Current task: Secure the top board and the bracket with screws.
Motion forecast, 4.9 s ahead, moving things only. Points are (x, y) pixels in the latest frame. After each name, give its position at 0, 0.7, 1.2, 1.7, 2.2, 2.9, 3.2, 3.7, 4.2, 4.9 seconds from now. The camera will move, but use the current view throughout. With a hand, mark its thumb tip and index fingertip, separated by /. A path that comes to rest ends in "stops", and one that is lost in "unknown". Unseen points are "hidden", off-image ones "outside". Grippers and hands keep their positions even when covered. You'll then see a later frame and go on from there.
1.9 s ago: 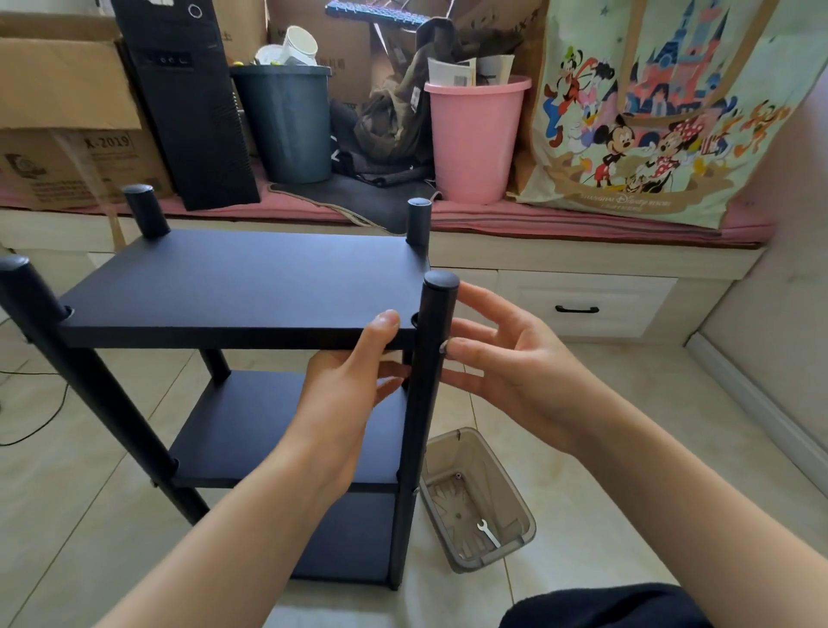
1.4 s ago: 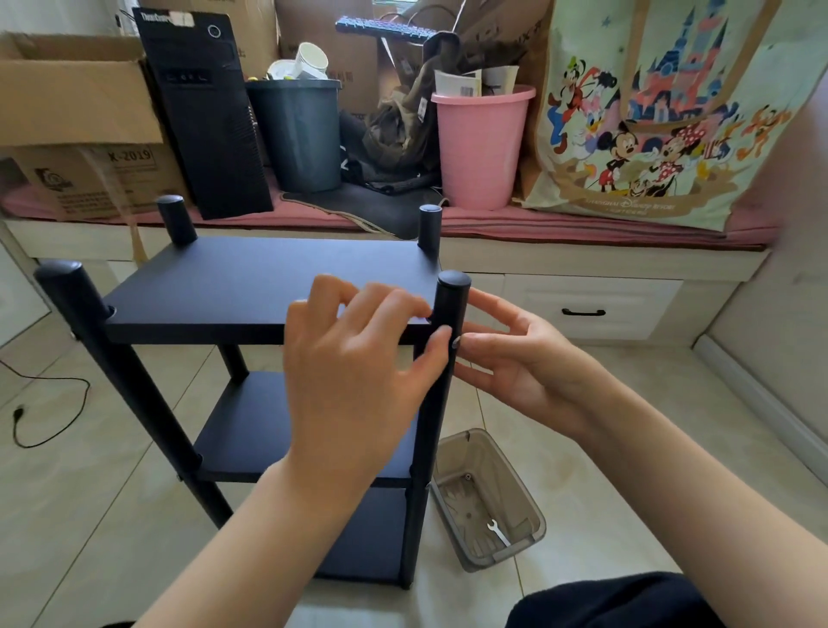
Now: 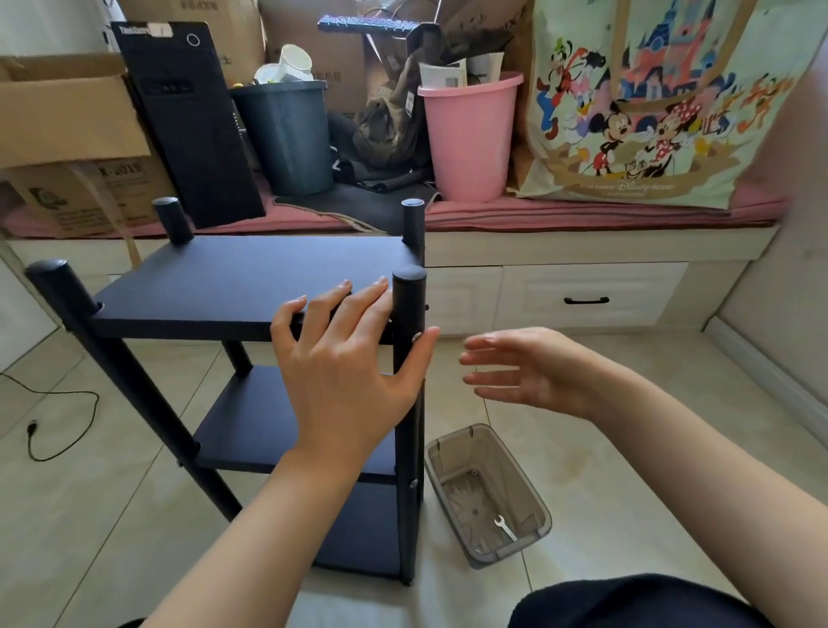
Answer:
black three-tier shelf rack: (285, 401) (338, 373) (361, 356) (367, 353) (358, 362) (327, 405) (319, 405) (237, 404) outside (76, 512)
left hand: (425, 319)/(387, 299) (434, 293)/(399, 301) (439, 293)/(406, 297) (441, 296)/(410, 298) (440, 294)/(410, 297) (453, 295)/(407, 300) (452, 297)/(413, 298) (262, 237)/(245, 215) outside outside
right hand: (481, 342)/(467, 348) (482, 470)/(480, 472) (481, 470)/(472, 476) (478, 477)/(471, 477) (473, 467)/(472, 475) (471, 354)/(455, 364) (425, 351)/(412, 362) (306, 309)/(297, 320) (52, 335)/(61, 341) outside/(12, 469)

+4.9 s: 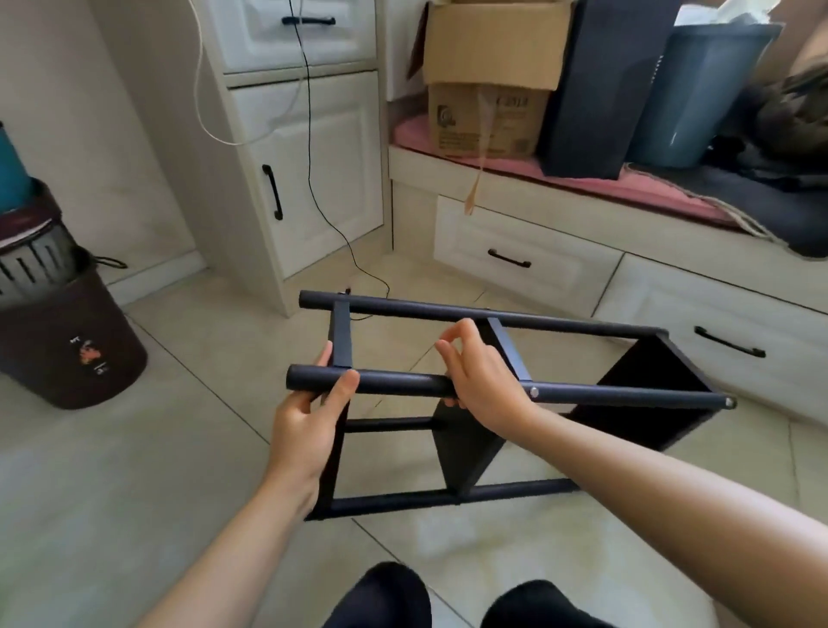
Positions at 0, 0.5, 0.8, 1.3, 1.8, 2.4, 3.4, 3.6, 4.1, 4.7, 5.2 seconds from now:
black three-tier shelf rack: (485, 408) (555, 445) (552, 439) (537, 433) (535, 435) (533, 433) (524, 422) (526, 423) (522, 422) (522, 418) (523, 408)
left hand: (353, 372)/(332, 338) (420, 458)/(403, 426) (417, 469)/(391, 427) (418, 473)/(408, 389) (417, 423)/(399, 404) (402, 433)/(383, 393) (436, 458)/(405, 405) (429, 479)/(407, 400) (423, 481)/(408, 404) (421, 476)/(410, 408) (419, 476)/(410, 413)
right hand: (436, 341)/(440, 342) (488, 408)/(493, 414) (486, 411)/(491, 419) (439, 351)/(440, 359) (412, 361)/(411, 362) (399, 354)/(410, 359) (392, 353)/(404, 357) (394, 353)/(406, 357) (392, 357)/(402, 359) (402, 345)/(413, 354) (421, 436)/(423, 450)

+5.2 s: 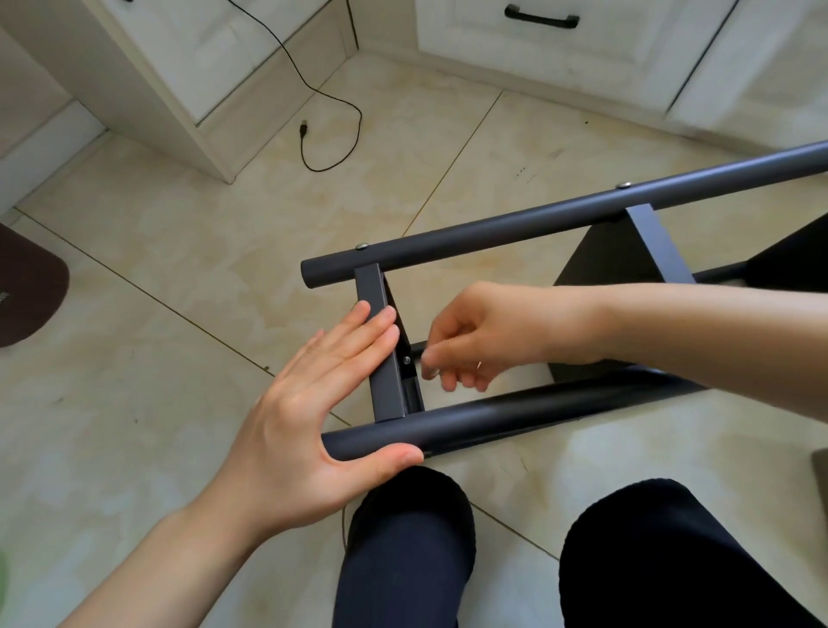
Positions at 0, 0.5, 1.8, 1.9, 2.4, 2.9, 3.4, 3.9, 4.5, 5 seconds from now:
right hand: (419, 351)/(425, 371) (399, 387)/(398, 383) (394, 401)/(392, 415) (394, 399)/(393, 413) (402, 393)/(413, 409) (395, 400)/(401, 416) (399, 404)/(411, 419) (397, 400)/(413, 422) (399, 400)/(413, 408) (396, 401)/(413, 414)

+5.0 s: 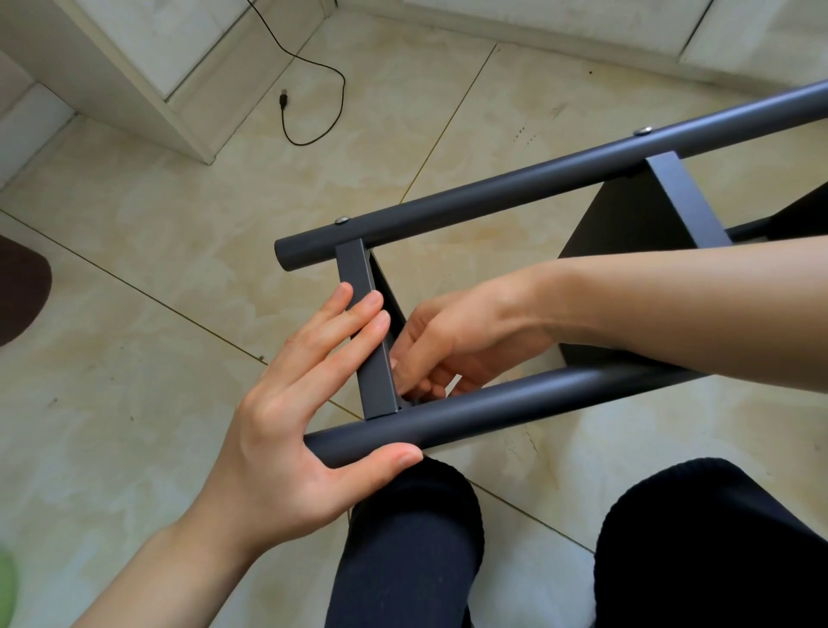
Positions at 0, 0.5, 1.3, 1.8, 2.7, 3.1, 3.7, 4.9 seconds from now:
black three-tier shelf rack: (630, 253) (634, 253) (641, 252) (688, 322) (717, 323) (790, 368) hidden hidden
left hand: (418, 432)/(383, 317) (418, 432)/(384, 314) (421, 430)/(383, 312) (418, 431)/(381, 311) (424, 423)/(398, 357) (392, 301)/(314, 192) unknown
right hand: (391, 393)/(410, 408) (391, 393)/(411, 412) (390, 394)/(406, 407) (439, 388)/(469, 405) (428, 347)/(469, 358) (387, 155)/(489, 278) unknown

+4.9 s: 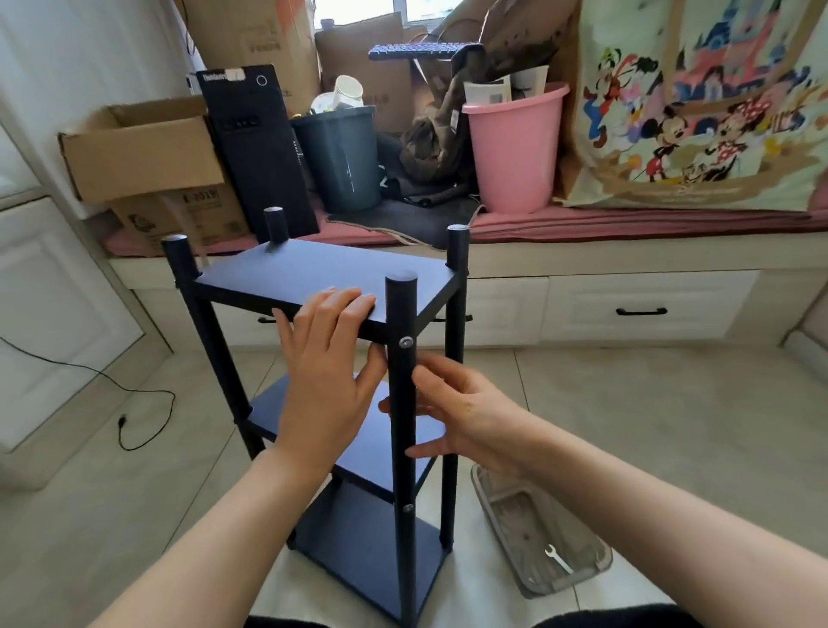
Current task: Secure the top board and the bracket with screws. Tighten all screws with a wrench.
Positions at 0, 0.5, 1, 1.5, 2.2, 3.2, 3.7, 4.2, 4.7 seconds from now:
black three-tier shelf rack: (356, 427) (358, 430) (354, 427) (379, 420) (377, 405) (387, 396) (383, 395) (389, 394) (382, 395)
left hand: (378, 339)/(367, 303) (362, 331)/(352, 296) (380, 345)/(366, 298) (393, 374)/(376, 354) (435, 381)/(434, 385) (446, 409)/(444, 401) (442, 408)/(442, 400) (442, 410)/(442, 400) (435, 405)/(431, 398)
right hand: (410, 363)/(387, 361) (403, 360)/(393, 374) (424, 355)/(407, 368) (550, 470)/(543, 473) (499, 552)/(494, 565) (530, 562)/(516, 556) (524, 545)/(514, 536) (531, 541)/(521, 530) (519, 526)/(517, 517)

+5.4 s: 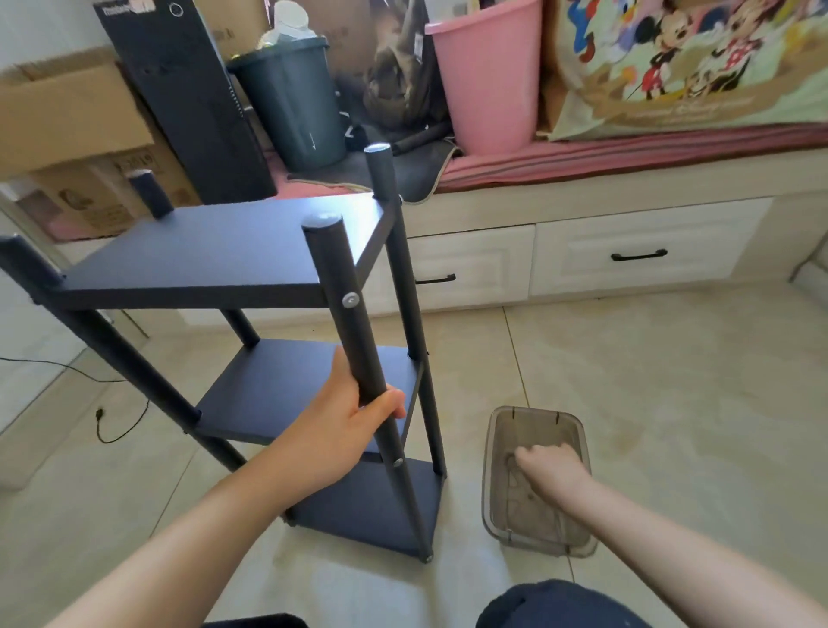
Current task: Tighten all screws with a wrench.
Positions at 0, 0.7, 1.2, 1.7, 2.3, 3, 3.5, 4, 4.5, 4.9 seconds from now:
black three-tier shelf rack: (304, 382) (290, 420) (281, 424) (272, 437) (282, 442) (282, 445) (288, 450) (304, 449) (288, 447) (278, 453)
small silver wrench: hidden (425, 326) (265, 244) (261, 239) (233, 219) (254, 218) (261, 222) (257, 224) stops
left hand: (398, 387)/(383, 375) (328, 351)/(324, 338) (275, 312)/(283, 295) (270, 320)/(275, 312) (275, 323)/(276, 305) (274, 336)/(278, 314) (283, 342)/(286, 326) (286, 347)/(291, 327) (267, 343)/(273, 336) (259, 343)/(266, 336)
right hand: (544, 462)/(529, 456) (441, 327)/(429, 328) (313, 261)/(300, 275) (305, 255)/(294, 269) (284, 232)/(269, 228) (289, 235)/(277, 238) (282, 235)/(279, 247) (291, 242)/(287, 257) (281, 243)/(286, 283) (279, 238)/(287, 269)

